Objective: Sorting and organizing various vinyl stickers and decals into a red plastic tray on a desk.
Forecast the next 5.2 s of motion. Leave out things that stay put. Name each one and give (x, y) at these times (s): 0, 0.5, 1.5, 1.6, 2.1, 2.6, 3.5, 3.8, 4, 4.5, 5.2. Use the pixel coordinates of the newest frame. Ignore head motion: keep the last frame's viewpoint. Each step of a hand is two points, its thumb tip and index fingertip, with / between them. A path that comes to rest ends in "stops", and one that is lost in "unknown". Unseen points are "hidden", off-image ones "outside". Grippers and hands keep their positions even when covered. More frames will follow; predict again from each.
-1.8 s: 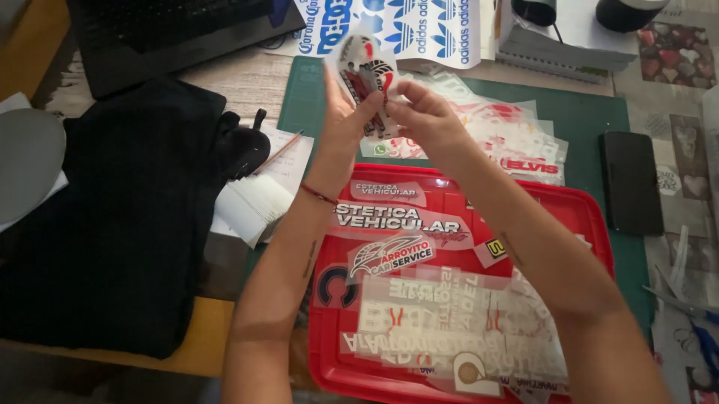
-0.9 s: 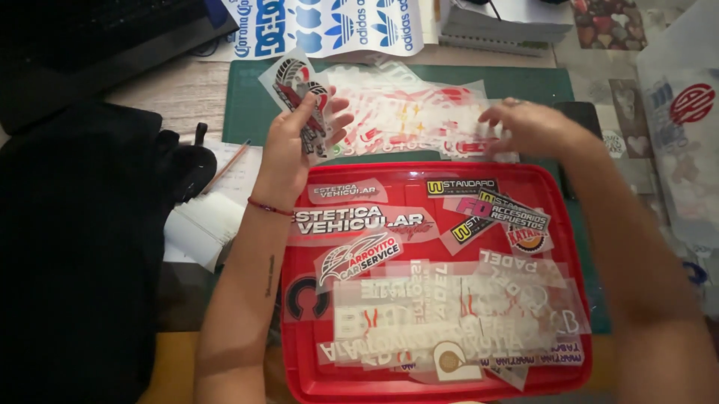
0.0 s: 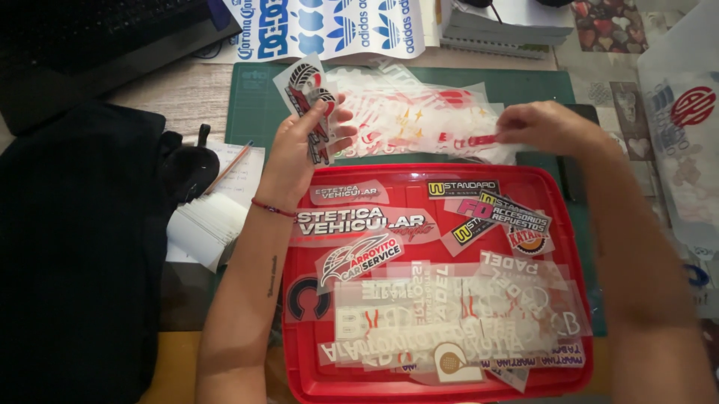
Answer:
sticker stack with tire-logo decal: (311, 109) (311, 108) (311, 108) (311, 107) (312, 111) (316, 110) (326, 114) (334, 116) (335, 121) (295, 105) (302, 111)
small red-lettered sticker: (479, 140) (506, 120) (529, 102) (518, 103) (491, 114) (470, 73) (359, 108) hidden hidden hidden hidden
left hand: (321, 102)/(343, 99) (321, 101)/(342, 99) (324, 102)/(345, 99) (324, 101)/(344, 98) (325, 101)/(340, 103) (327, 101)/(346, 102) (340, 99)/(355, 98) (343, 108)/(358, 115) (342, 111)/(352, 115) (302, 91)/(316, 81) (310, 97)/(326, 89)
right hand: (499, 140)/(499, 139) (539, 121)/(537, 116) (535, 100)/(537, 101) (526, 102)/(524, 101) (494, 137)/(507, 106) (484, 95)/(481, 90) (346, 122)/(345, 98) (347, 129)/(343, 109) (349, 140)/(342, 124) (416, 114)/(418, 96) (408, 142)/(413, 113)

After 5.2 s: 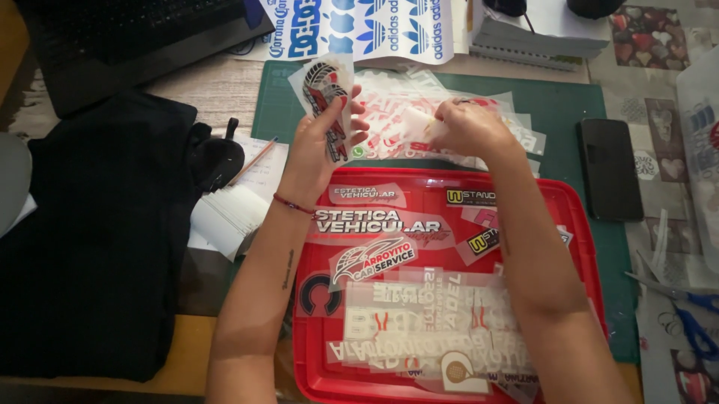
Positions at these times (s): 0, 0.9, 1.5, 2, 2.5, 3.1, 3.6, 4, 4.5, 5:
sticker stack with tire-logo decal: (328, 110) (347, 115) (339, 109) (295, 83) (311, 96) (332, 111) (334, 112) (338, 111) (327, 106) (323, 104)
gold sparkle sticker: (421, 127) (396, 108) (391, 87) (352, 74) (369, 92) (390, 110) (390, 110) (394, 109) hidden hidden
gold sparkle sticker: hidden hidden hidden hidden hidden hidden (515, 103) (454, 50) (366, 108) (374, 97)
left hand: (337, 97)/(353, 90) (363, 107)/(377, 101) (350, 96)/(365, 81) (309, 75)/(312, 53) (336, 87)/(328, 69) (353, 100)/(350, 103) (352, 106)/(348, 100) (355, 102)/(354, 99) (348, 86)/(346, 93) (335, 87)/(340, 92)
right hand: (430, 147)/(437, 119) (401, 114)/(399, 101) (408, 92)/(406, 86) (514, 52)/(521, 37) (522, 134)/(521, 103) (513, 133)/(514, 109) (538, 87)/(535, 88) (476, 72)/(474, 68) (366, 103)/(363, 112) (382, 97)/(380, 98)

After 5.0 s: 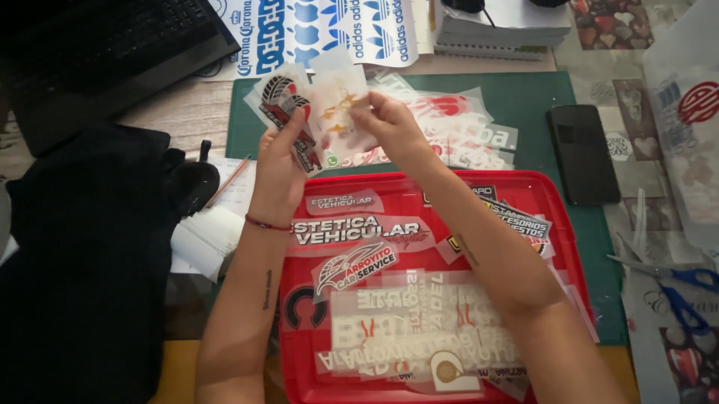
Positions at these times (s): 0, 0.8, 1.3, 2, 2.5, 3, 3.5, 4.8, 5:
sticker stack with tire-logo decal: (290, 121) (294, 127) (301, 128) (312, 133) (307, 137) (276, 125) (275, 124) (285, 127) (289, 129)
long cream-lettered decal strip: hidden hidden hidden hidden hidden (456, 119) (433, 81) (417, 102) (421, 88)
left hand: (299, 104)/(306, 108) (309, 106)/(311, 102) (312, 113)/(310, 109) (321, 113)/(311, 93) (318, 113)/(323, 97) (271, 104)/(281, 88) (269, 102)/(277, 86) (284, 103)/(293, 95) (289, 101)/(299, 98)
right hand: (350, 108)/(349, 109) (353, 108)/(356, 106) (337, 115)/(341, 107) (333, 121)/(330, 136) (333, 136)/(321, 142) (408, 121)/(430, 99) (433, 89)/(437, 87) (434, 132)/(443, 109) (440, 118)/(445, 98)

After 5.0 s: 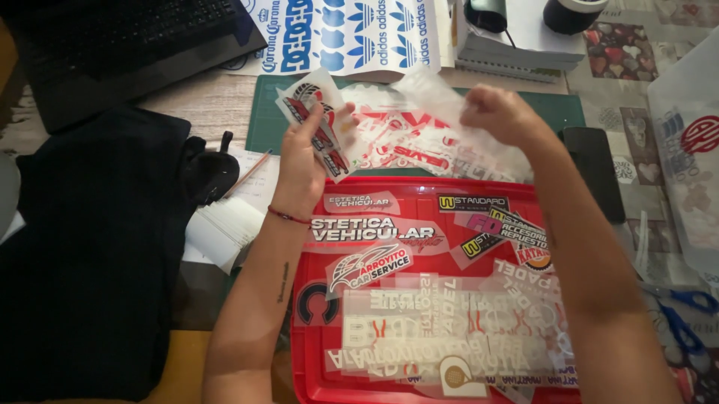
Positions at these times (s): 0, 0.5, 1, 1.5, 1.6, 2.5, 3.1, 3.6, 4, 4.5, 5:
sticker stack with tire-logo decal: (318, 127) (344, 134) (242, 100) (280, 112) (282, 112) (300, 121) (300, 122) (305, 125) (305, 125) (321, 129) (357, 143)
long cream-lettered decal strip: (440, 101) (360, 95) (268, 83) (311, 99) (312, 99) (330, 110) (330, 111) (333, 112) (333, 112) (348, 115) (383, 123)
long translucent white decal strip: hidden hidden hidden hidden hidden hidden (415, 119) (416, 122) (412, 112) (419, 103) (426, 85)
small red ELVIS sticker: (421, 157) (421, 157) (421, 157) (422, 151) (423, 153) (442, 137) (445, 130) (446, 136) (446, 136) (446, 136) hidden
left hand: (323, 100)/(329, 98) (351, 114)/(370, 111) (239, 83)/(242, 55) (290, 90)/(293, 66) (291, 91)/(294, 67) (311, 98)/(319, 78) (315, 97)/(317, 83) (320, 97)/(320, 86) (321, 99)/(323, 85) (343, 102)/(334, 100) (371, 124)/(381, 123)
right hand: (457, 130)/(463, 112) (383, 125)/(384, 122) (424, 169)/(428, 134) (434, 158)/(438, 148) (432, 152)/(439, 150) (441, 149)/(435, 131) (442, 138)/(434, 114) (447, 134)/(449, 128) (443, 126)/(440, 121) (450, 116)/(453, 110) (447, 97)/(439, 89)

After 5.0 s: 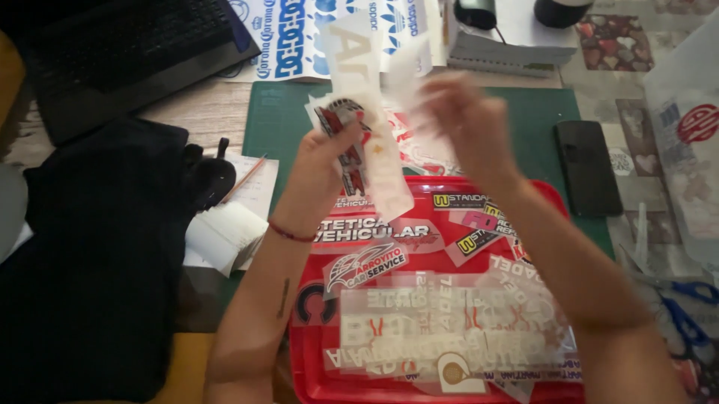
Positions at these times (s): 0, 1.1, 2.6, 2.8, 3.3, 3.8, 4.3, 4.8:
sticker stack with tire-logo decal: (346, 144) (306, 129) (225, 105) (212, 102) (226, 104) (259, 111) (229, 106) (234, 106)
long cream-lettered decal strip: (371, 123) (340, 111) (254, 104) (245, 105) (258, 107) (286, 103) (258, 96) (267, 101)
long translucent white decal strip: (413, 84) (372, 141) hidden hidden hidden hidden hidden hidden
left hand: (359, 124)/(369, 124) (317, 107)/(326, 84) (218, 85)/(225, 51) (195, 82)/(204, 47) (217, 83)/(224, 50) (258, 88)/(265, 65) (220, 83)/(226, 57) (226, 85)/(234, 57)
right hand: (435, 95)/(426, 88) (539, 116)/(603, 79) (468, 135)/(463, 123) (452, 163)/(465, 126) (446, 151)/(449, 148) (430, 166)/(447, 137) (428, 150)/(437, 143) (429, 151)/(437, 145)

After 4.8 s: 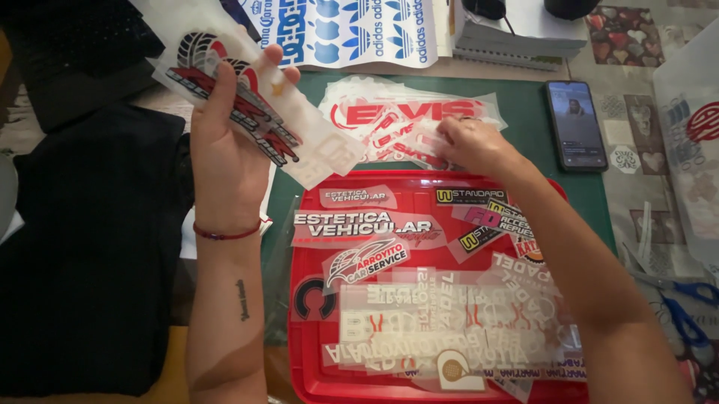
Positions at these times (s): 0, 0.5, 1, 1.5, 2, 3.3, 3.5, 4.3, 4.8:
sticker stack with tire-logo decal: (233, 98) (231, 97) (229, 99) (209, 95) (201, 94) (195, 96) (191, 95) (200, 95) (203, 95)
long cream-lettered decal strip: (267, 92) (266, 92) (264, 94) (247, 90) (237, 90) (232, 91) (228, 90) (236, 91) (239, 90)
left hand: (223, 76)/(232, 44) (221, 74)/(231, 46) (221, 77)/(231, 45) (198, 76)/(207, 43) (188, 74)/(196, 38) (178, 75)/(190, 38) (174, 76)/(186, 36) (188, 77)/(199, 41) (187, 78)/(200, 42)
right hand: (433, 145)/(441, 139) (412, 160)/(427, 147) (418, 163)/(422, 144) (412, 130)/(418, 131) (401, 142)/(394, 122) (378, 136)/(372, 117) (383, 140)/(379, 123) stops

